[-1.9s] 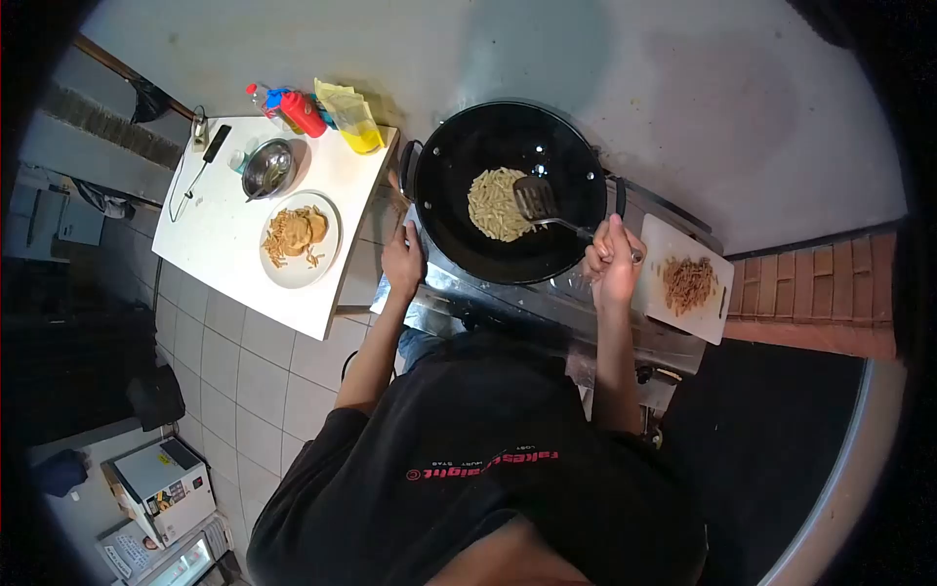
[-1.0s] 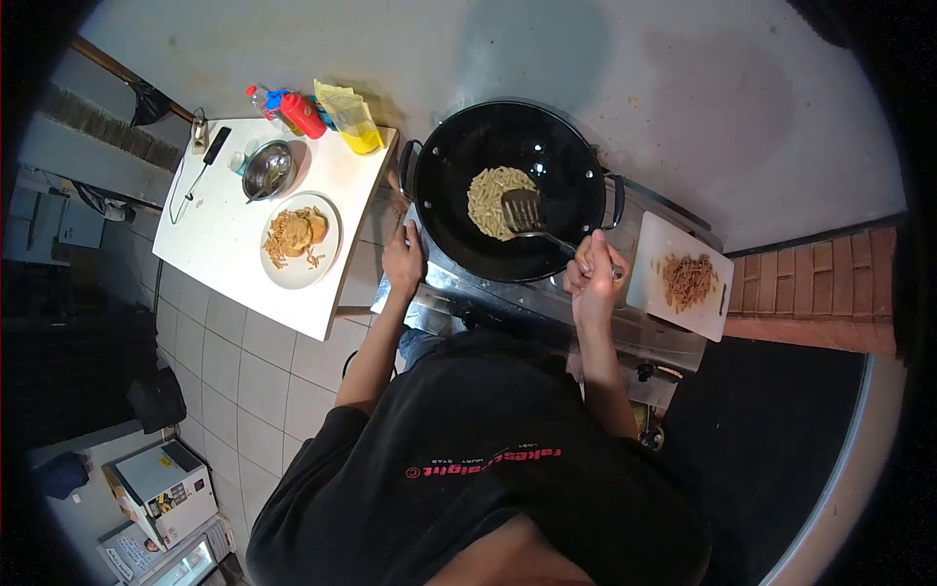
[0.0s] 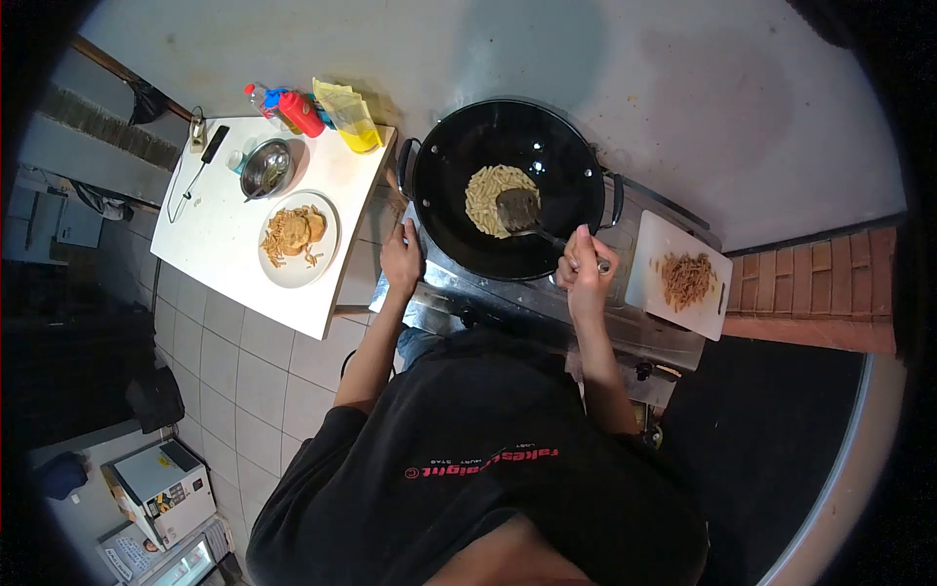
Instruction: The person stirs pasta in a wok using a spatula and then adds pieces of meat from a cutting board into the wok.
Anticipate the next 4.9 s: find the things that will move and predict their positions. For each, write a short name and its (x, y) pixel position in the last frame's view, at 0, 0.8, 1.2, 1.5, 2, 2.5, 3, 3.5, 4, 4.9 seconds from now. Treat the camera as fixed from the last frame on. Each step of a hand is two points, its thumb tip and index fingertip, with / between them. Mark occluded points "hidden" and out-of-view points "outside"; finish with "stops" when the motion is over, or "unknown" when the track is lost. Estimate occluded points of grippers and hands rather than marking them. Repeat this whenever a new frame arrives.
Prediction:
slotted metal spatula: (539, 230) (526, 221) (526, 220) (519, 218) (492, 215) (517, 213) (528, 214) (523, 210) (492, 161) (490, 133)
right hand: (585, 227)/(579, 264) (544, 220)/(542, 253) (539, 219)/(538, 250) (540, 212)/(540, 246) (537, 208)/(528, 251) (533, 210)/(532, 249) (551, 204)/(552, 240) (541, 196)/(542, 232) (479, 150)/(500, 163) (493, 111)/(516, 140)

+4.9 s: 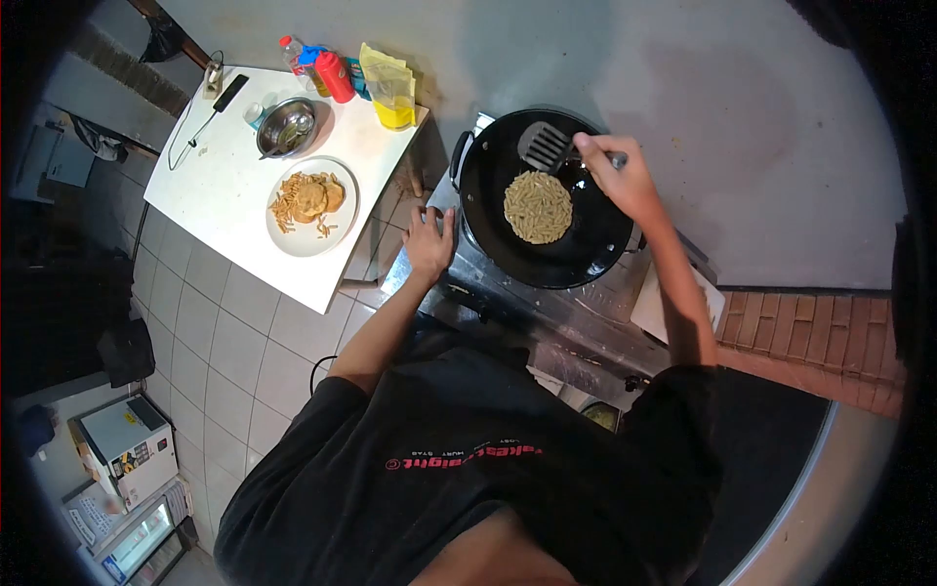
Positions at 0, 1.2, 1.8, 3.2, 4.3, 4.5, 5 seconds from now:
slotted metal spatula: (568, 154) (566, 237) (579, 234) (581, 242) (579, 241) (578, 241) (587, 245)
right hand: (579, 136)/(588, 166) (597, 241)/(587, 273) (607, 237)/(599, 271) (608, 227)/(603, 264) (593, 231)/(589, 261) (593, 229)/(590, 259) (600, 232)/(599, 262)

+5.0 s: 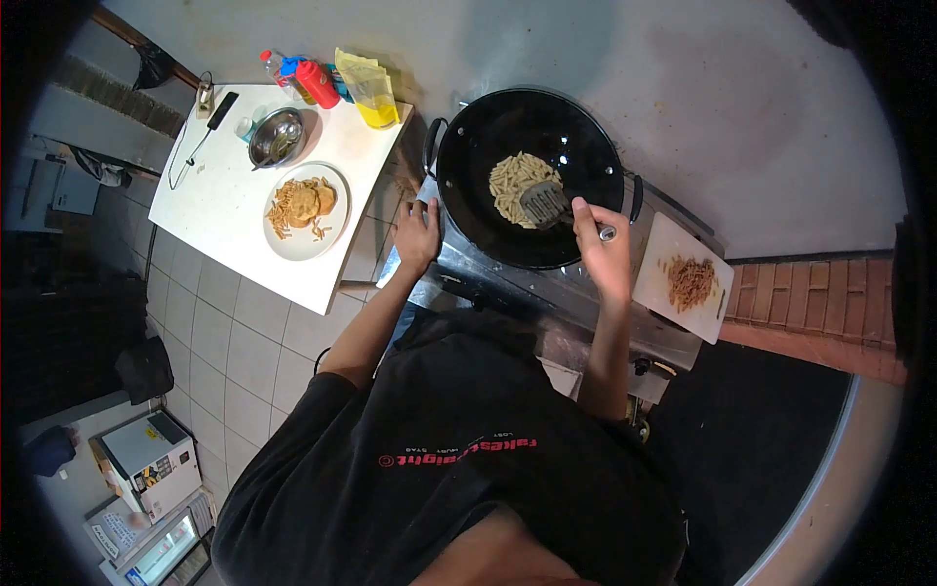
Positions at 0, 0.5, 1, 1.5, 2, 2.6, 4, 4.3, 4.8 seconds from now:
slotted metal spatula: (565, 217) (550, 205) (550, 205) (550, 206) (558, 206) (541, 202) (563, 225) (571, 231) (579, 214)
right hand: (577, 201)/(581, 234) (579, 198)/(578, 234) (573, 200)/(571, 234) (570, 194)/(566, 228) (583, 176)/(583, 215) (572, 195)/(569, 230) (620, 219)/(618, 256) (623, 221)/(617, 258) (627, 213)/(621, 250)

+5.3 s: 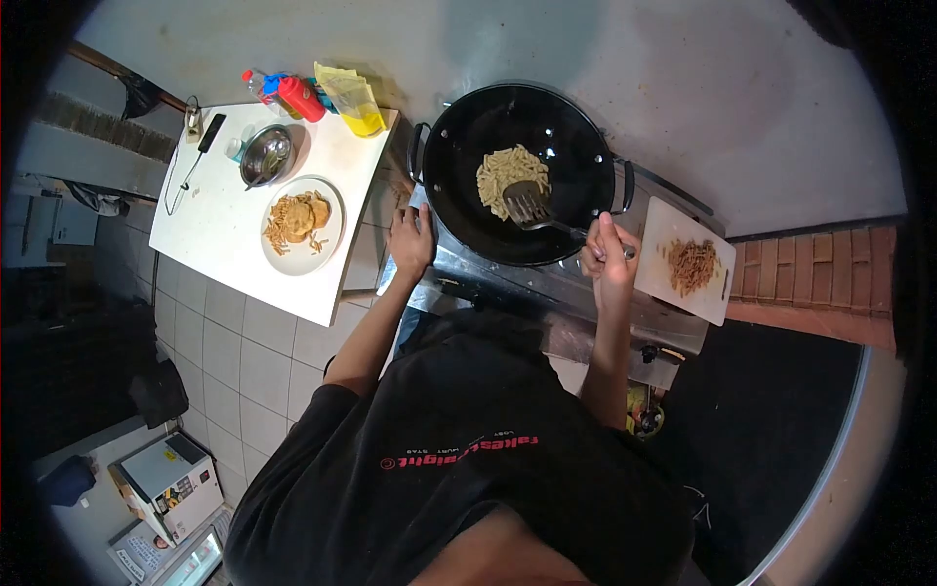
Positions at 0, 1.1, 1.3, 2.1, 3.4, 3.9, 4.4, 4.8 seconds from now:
slotted metal spatula: (555, 224) (562, 188) (575, 188) (576, 171) (535, 204) (536, 201) stops
right hand: (609, 215)/(604, 252) (544, 140)/(581, 151) (558, 132)/(592, 141) (550, 130)/(585, 145) (572, 202)/(570, 236) (570, 198)/(565, 232) (594, 195)/(587, 232) (568, 194)/(563, 228)

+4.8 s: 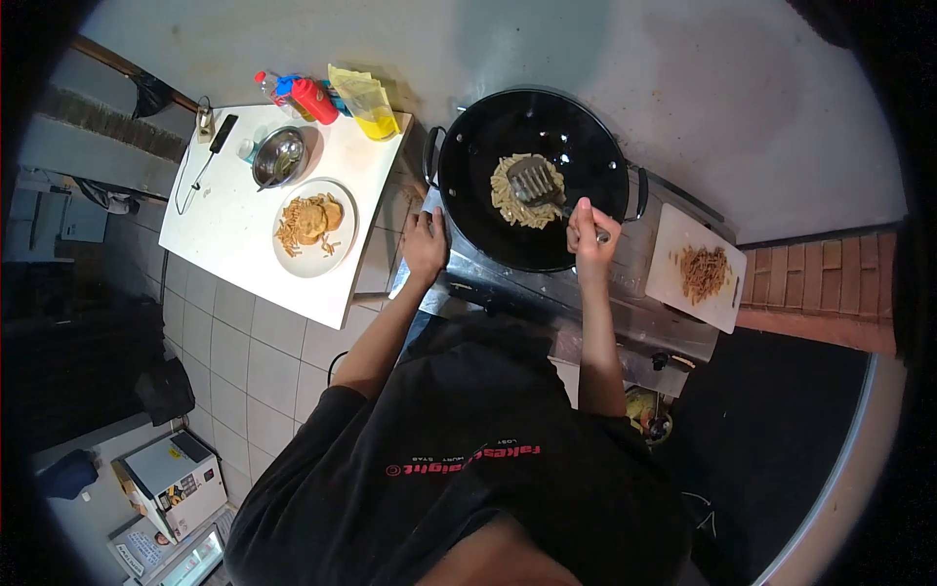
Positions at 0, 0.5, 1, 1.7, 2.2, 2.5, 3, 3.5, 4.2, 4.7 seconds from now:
slotted metal spatula: (558, 204) (560, 205) (560, 204) (553, 205) (557, 206) (557, 206) (560, 197) (556, 202) (561, 203) (573, 185)
left hand: (438, 212)/(430, 218) (445, 263)/(433, 284) (472, 298)/(477, 313) (451, 262)/(447, 289) (439, 229)/(446, 269) (437, 226)/(445, 268) stops
right hand: (584, 200)/(578, 235) (583, 205)/(577, 238) (583, 200)/(578, 233) (583, 204)/(576, 239) (587, 205)/(580, 240) (585, 204)/(580, 239) (590, 182)/(585, 222) (587, 196)/(583, 233) (601, 199)/(593, 235) (570, 222)/(584, 235)

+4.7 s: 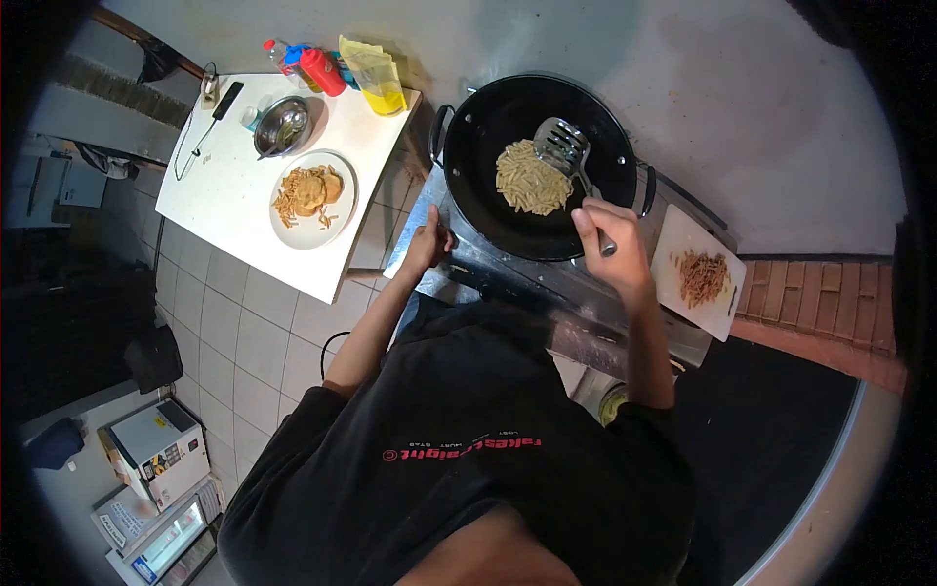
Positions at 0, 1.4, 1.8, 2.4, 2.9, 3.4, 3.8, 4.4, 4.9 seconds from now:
slotted metal spatula: (583, 176) (614, 141) (595, 167) (598, 170) (601, 173) (603, 169) (604, 164) (587, 187) (579, 198)
right hand: (577, 212)/(590, 227) (586, 97)/(615, 123) (571, 111)/(594, 130) (568, 103)/(598, 115) (573, 113)/(602, 126) (574, 137)/(602, 155) (580, 144)/(623, 164) (632, 196)/(648, 188) (607, 146)/(609, 150)

